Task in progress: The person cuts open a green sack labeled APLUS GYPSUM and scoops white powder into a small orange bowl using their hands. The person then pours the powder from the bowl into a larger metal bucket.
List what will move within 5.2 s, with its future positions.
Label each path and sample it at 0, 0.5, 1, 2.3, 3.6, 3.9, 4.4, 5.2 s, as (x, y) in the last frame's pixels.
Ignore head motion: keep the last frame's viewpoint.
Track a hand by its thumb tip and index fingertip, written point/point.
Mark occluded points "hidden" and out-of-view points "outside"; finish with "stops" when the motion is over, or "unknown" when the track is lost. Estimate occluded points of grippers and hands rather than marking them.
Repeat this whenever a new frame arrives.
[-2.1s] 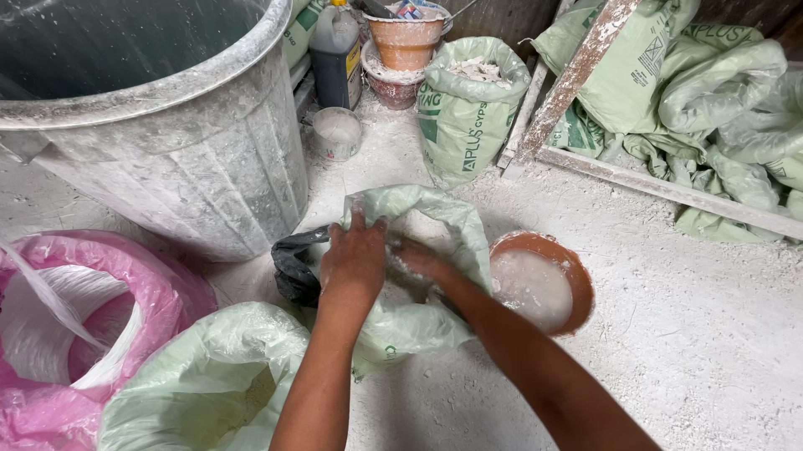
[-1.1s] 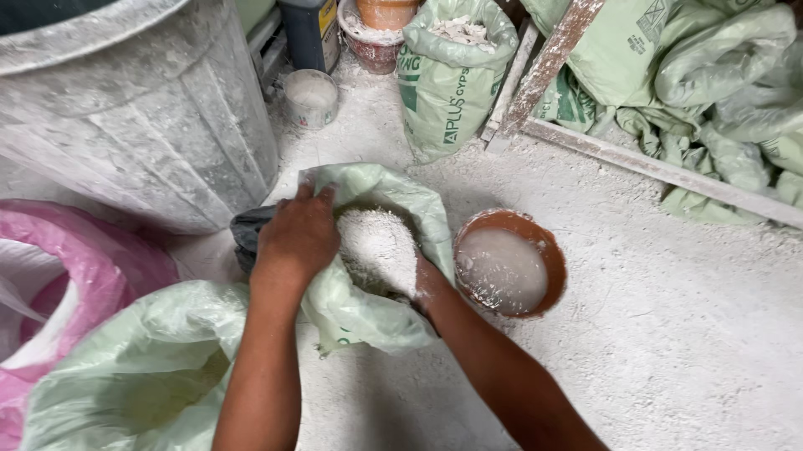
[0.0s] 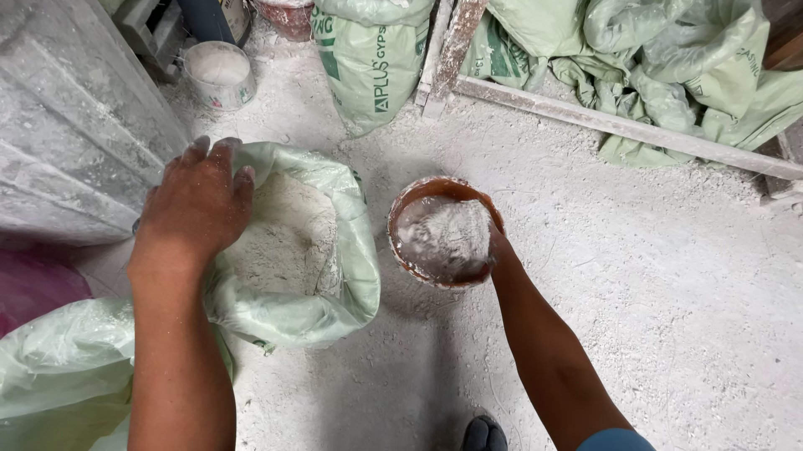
open green sack of gypsum powder: (287, 247) (293, 243) (294, 241) (291, 246) (290, 247) (297, 243) (303, 226) (307, 236)
left hand: (245, 173)/(226, 141) (229, 183)/(201, 156) (197, 205)/(210, 168) (199, 183)/(203, 156) (239, 179)/(220, 149) (236, 190)/(210, 155) (177, 208)/(200, 164) (214, 196)/(239, 170)
right hand: (454, 201)/(440, 205) (452, 190)/(461, 183) (277, 225)/(281, 191) (310, 196)/(274, 205) (457, 212)/(454, 211) (425, 201)/(421, 189) (353, 174)/(364, 173) (310, 245)/(325, 266)

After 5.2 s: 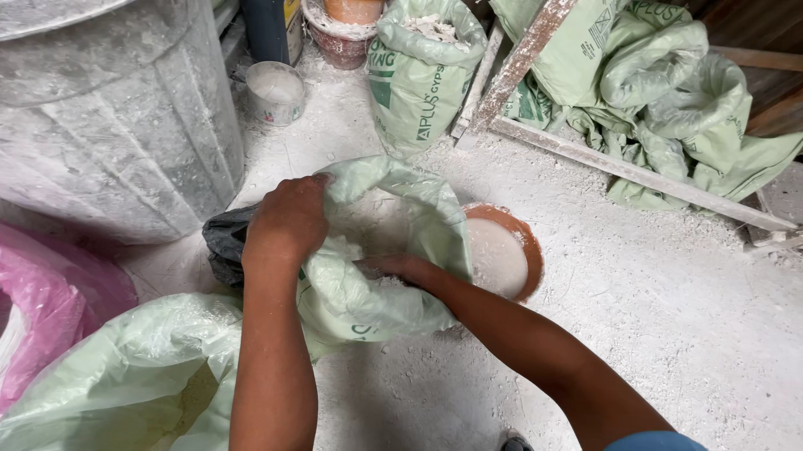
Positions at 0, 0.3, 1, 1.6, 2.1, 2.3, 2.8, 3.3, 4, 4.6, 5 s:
open green sack of gypsum powder: (383, 251) (378, 254) (372, 255) (360, 253) (363, 252) (366, 252) (374, 252) (376, 256) (368, 257) (356, 259) (354, 257)
left hand: (307, 206)/(325, 184) (310, 207)/(323, 175) (300, 198)/(298, 155) (291, 197)/(293, 170) (298, 192)/(295, 162) (313, 190)/(299, 165) (297, 201)/(304, 181) (298, 208)/(315, 175) (294, 205)/(303, 173) (290, 197)/(294, 170) (291, 201)/(291, 177)
right hand: (356, 261)/(364, 283) (350, 248)/(347, 268) (351, 223)/(344, 230) (491, 211)/(481, 220) (494, 227)/(491, 238) (497, 231)/(503, 240) (337, 232)/(331, 216) (353, 269)/(354, 272) (345, 244)/(340, 232) (483, 222)/(478, 218) (489, 234)/(488, 235)

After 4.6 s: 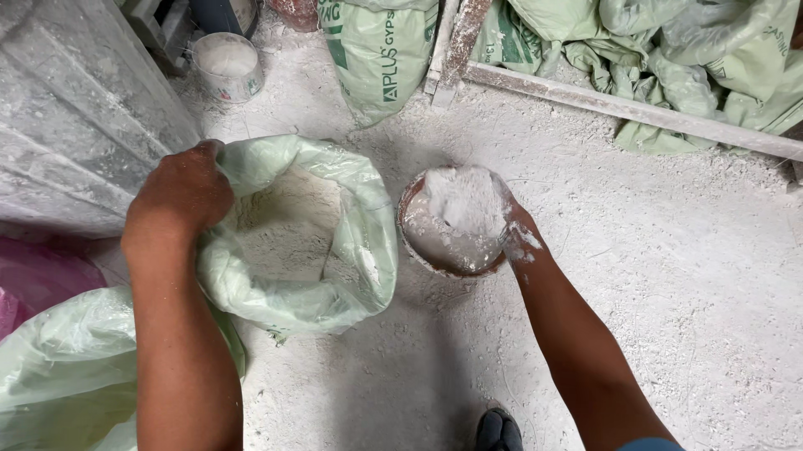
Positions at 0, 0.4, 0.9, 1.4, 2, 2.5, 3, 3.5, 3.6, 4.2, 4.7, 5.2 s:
left hand: (205, 177)/(215, 147) (207, 181)/(212, 155) (215, 177)/(213, 157) (222, 181)/(231, 158) (235, 169)/(235, 133) (238, 168)/(227, 118) (224, 166)/(215, 125) (226, 162)/(217, 114) (227, 165)/(211, 122) (230, 178)/(223, 148) (240, 173)/(232, 159) (232, 170)/(226, 157)
right hand: (454, 184)/(451, 180) (469, 196)/(471, 197) (371, 180)/(371, 177) (325, 254)/(323, 243) (320, 234)/(318, 221) (384, 190)/(377, 177) (465, 194)/(460, 195) (468, 182)/(474, 180) (450, 175)/(449, 159) (317, 246)/(332, 228) (327, 229)/(318, 242) (298, 208)/(284, 215)

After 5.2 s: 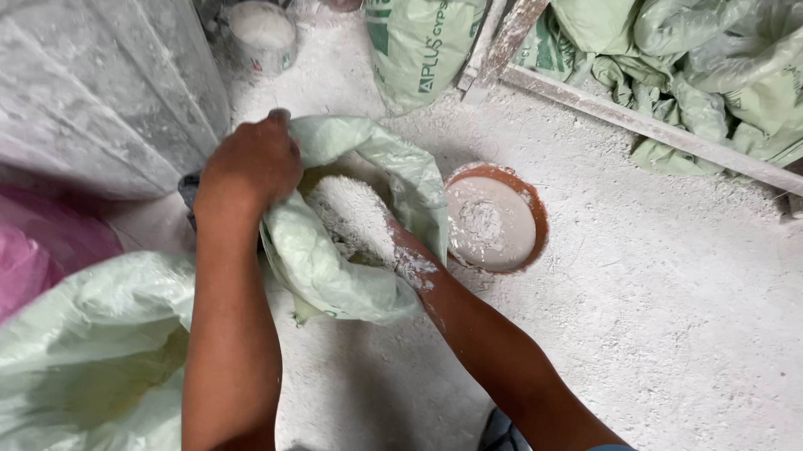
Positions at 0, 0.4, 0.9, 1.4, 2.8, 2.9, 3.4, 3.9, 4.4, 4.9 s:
left hand: (289, 144)/(279, 131) (284, 141)/(278, 128) (278, 141)/(274, 131) (284, 139)/(279, 123) (304, 145)/(293, 153) (303, 147)/(292, 159) (305, 134)/(283, 131) (301, 132)/(284, 122) (293, 136)/(273, 130) (297, 134)/(275, 127)
right hand: (337, 190)/(318, 196) (405, 168)/(375, 179) (503, 181)/(486, 187) (510, 190)/(505, 195) (333, 248)/(335, 255) (339, 248)/(338, 257) (335, 209)/(321, 213) (508, 165)/(484, 169) (510, 196)/(501, 195) (485, 220)/(490, 227)

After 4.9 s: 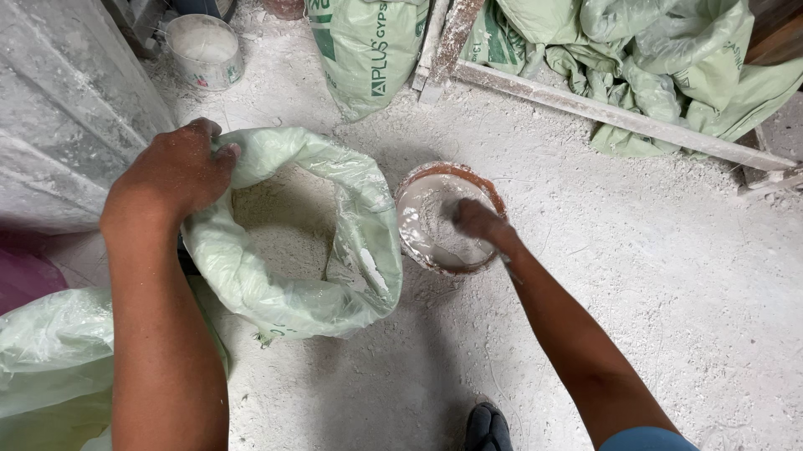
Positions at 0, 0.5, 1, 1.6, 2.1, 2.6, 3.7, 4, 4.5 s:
left hand: (230, 150)/(209, 144) (235, 157)/(221, 145) (233, 166)/(224, 148) (237, 162)/(231, 144) (233, 160)/(227, 142) (234, 156)/(228, 138) (240, 159)/(232, 155) stops
right hand: (450, 219)/(456, 224) (342, 198)/(338, 186) (296, 268)/(307, 262) (291, 223)/(292, 236) (462, 172)/(441, 192) (463, 192)/(462, 194) (290, 273)/(300, 274) (311, 207)/(302, 225) (448, 188)/(442, 201)

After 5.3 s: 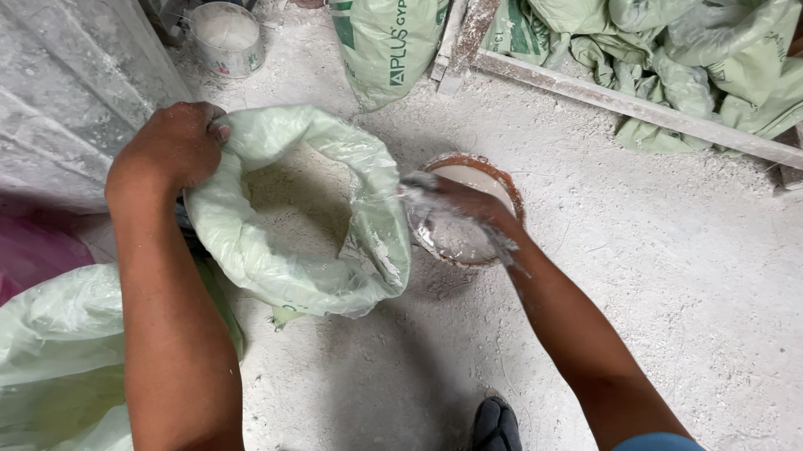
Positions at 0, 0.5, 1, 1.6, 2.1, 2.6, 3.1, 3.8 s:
open green sack of gypsum powder: (299, 213) (279, 189) (307, 189) (303, 200) (256, 165) stops
left hand: (221, 129)/(220, 128) (161, 118)/(149, 106) (244, 157)/(222, 109) (242, 207)/(150, 196) (18, 422)/outside unknown
right hand: (408, 196)/(413, 197) (385, 105)/(381, 103) (322, 192)/(307, 158) (342, 192)/(347, 181) (383, 164)/(389, 145) outside outside/(368, 21) outside

